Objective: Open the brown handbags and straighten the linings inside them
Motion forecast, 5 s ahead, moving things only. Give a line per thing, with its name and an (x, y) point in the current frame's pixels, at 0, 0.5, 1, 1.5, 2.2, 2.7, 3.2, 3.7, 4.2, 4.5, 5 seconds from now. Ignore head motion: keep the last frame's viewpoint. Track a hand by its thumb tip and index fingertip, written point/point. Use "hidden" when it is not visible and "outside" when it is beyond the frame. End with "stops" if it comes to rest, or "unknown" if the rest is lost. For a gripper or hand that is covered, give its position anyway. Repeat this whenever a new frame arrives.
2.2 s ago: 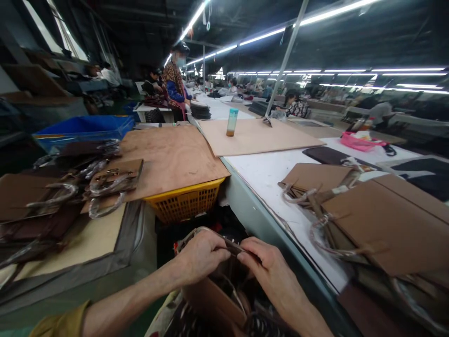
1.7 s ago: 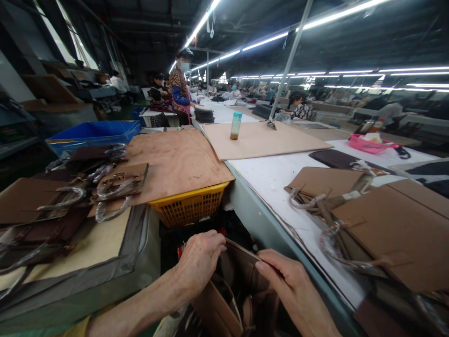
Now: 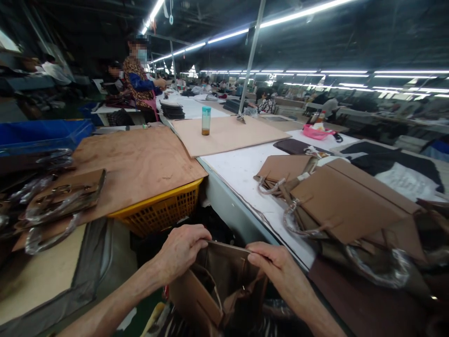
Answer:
brown handbag with plastic-wrapped handles: (221, 286) (220, 294) (219, 298) (208, 304) (199, 305) (193, 305) (192, 309) (183, 308) (220, 285) (238, 273) (210, 308)
left hand: (203, 243)/(210, 249) (207, 255)/(212, 264) (209, 260)/(214, 269) (201, 259)/(211, 257) (188, 263)/(197, 265) (184, 264)/(187, 259) (184, 270)/(188, 246) (174, 287)/(191, 232) (213, 278)/(203, 237) (207, 271)/(217, 255) (175, 284)/(189, 260)
right hand: (249, 253)/(254, 270) (251, 257)/(244, 263) (238, 256)/(243, 267) (217, 256)/(216, 266) (210, 256)/(213, 263) (199, 257)/(197, 262) (197, 255)/(189, 263) (195, 265)/(186, 270) unknown

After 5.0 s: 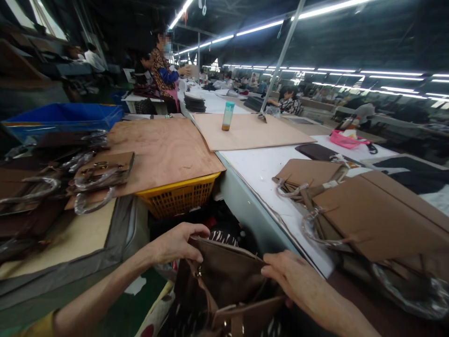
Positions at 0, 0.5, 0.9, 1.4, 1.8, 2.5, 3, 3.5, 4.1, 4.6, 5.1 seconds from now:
brown handbag with plastic-wrapped handles: (230, 290) (242, 301) (245, 301) (247, 299) (248, 297) (248, 298) (249, 299) (249, 300) (242, 290) (239, 292) (236, 296)
left hand: (200, 262)/(212, 244) (230, 263)/(239, 263) (240, 256)/(238, 266) (240, 257)/(238, 263) (240, 254)/(238, 260) (244, 253)/(243, 258) (253, 258)/(255, 264) (252, 258)/(253, 267) (221, 255)/(231, 244) (228, 249)/(225, 257) (226, 252)/(221, 264)
right hand: (267, 269)/(270, 285) (267, 269)/(272, 288) (266, 271)/(272, 288) (264, 264)/(268, 282) (261, 264)/(260, 277) (268, 263)/(272, 284) (261, 264)/(263, 277) (264, 265)/(264, 281) (257, 258)/(258, 270) (252, 256)/(250, 267) (250, 254)/(256, 270)

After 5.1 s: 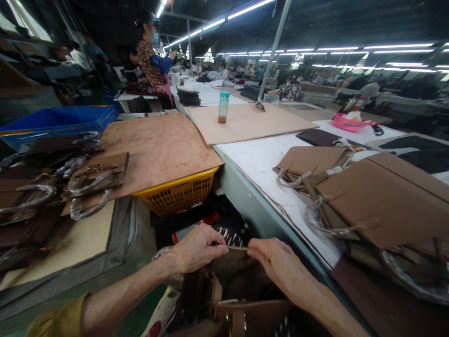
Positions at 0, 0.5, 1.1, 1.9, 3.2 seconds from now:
brown handbag with plastic-wrapped handles: (237, 294) (225, 294) (219, 299) (213, 305) (212, 309)
left hand: (224, 249)/(220, 261) (221, 247)/(216, 262) (211, 255)/(208, 267) (205, 264)/(201, 275) (203, 265)/(192, 281)
right hand: (250, 249)/(258, 266) (230, 254)/(234, 265) (233, 257)/(244, 273) (225, 254)/(234, 278) (214, 265)/(218, 275)

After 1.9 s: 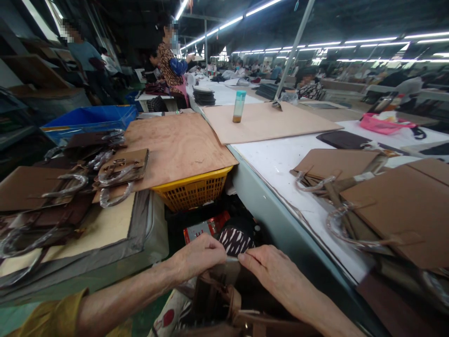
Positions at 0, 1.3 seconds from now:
left hand: (222, 260)/(218, 270) (220, 262)/(210, 276)
right hand: (242, 253)/(250, 278) (230, 263)/(233, 273)

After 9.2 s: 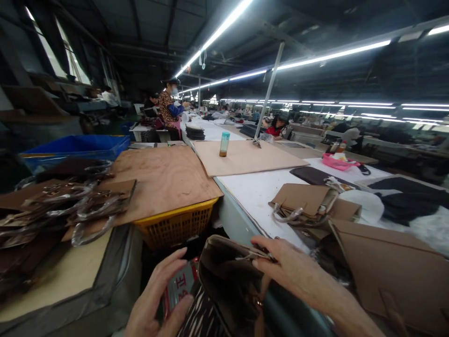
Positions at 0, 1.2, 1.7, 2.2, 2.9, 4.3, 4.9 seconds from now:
brown handbag with plastic-wrapped handles: (242, 288) (228, 333) (228, 336) outside outside outside outside
left hand: (194, 288)/(194, 263) (209, 306)/(225, 288) (210, 319)/(229, 314) (214, 315)/(237, 313) (213, 314)/(238, 317) (222, 320)/(223, 336) (221, 288)/(215, 305)
right hand: (264, 258)/(251, 246) (241, 310)/(230, 303) (242, 307)/(233, 300) (243, 309)/(233, 296) (244, 312)/(232, 297) (247, 318)/(237, 293) (243, 296)/(239, 313)

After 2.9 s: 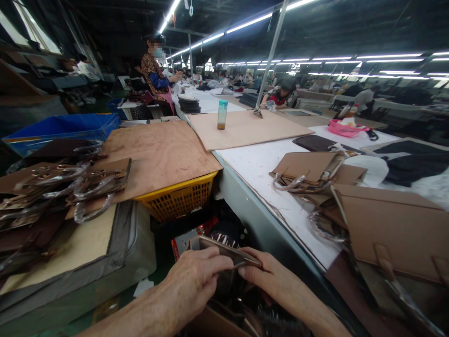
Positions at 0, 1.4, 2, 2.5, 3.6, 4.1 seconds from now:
brown handbag with plastic-wrapped handles: (224, 295) (224, 296) (220, 293) (218, 287) (221, 275) (222, 278)
left hand: (212, 274)/(236, 275) (221, 279)/(222, 291) (220, 252)/(216, 265) (211, 242)/(210, 252) (209, 234)/(210, 240) (214, 238)/(212, 245)
right hand: (242, 271)/(232, 258) (245, 275)/(236, 255) (242, 258)/(238, 272) (243, 254)/(250, 274) (255, 249)/(261, 268) (258, 252)/(255, 260)

